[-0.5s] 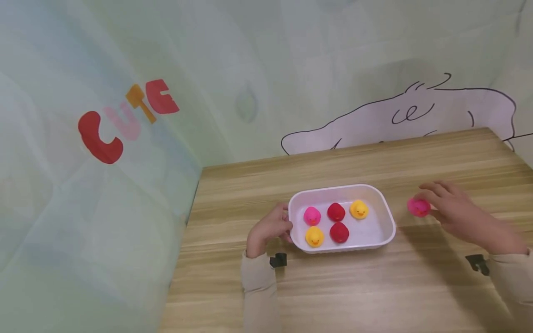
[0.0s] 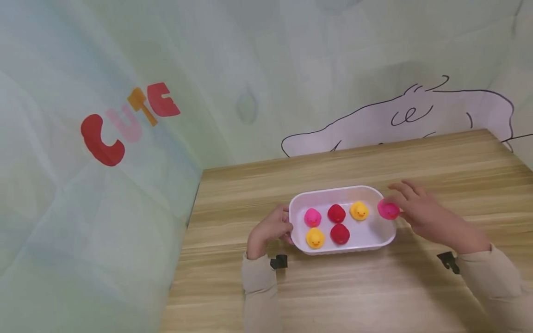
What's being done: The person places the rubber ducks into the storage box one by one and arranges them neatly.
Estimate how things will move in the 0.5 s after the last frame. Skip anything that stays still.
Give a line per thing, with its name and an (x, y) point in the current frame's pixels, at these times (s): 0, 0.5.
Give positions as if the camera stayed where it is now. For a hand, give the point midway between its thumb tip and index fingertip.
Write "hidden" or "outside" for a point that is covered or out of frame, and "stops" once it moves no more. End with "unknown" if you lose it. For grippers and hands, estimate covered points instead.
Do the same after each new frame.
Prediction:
pink rubber duck: (388, 209) (366, 229)
right hand: (380, 211) (357, 228)

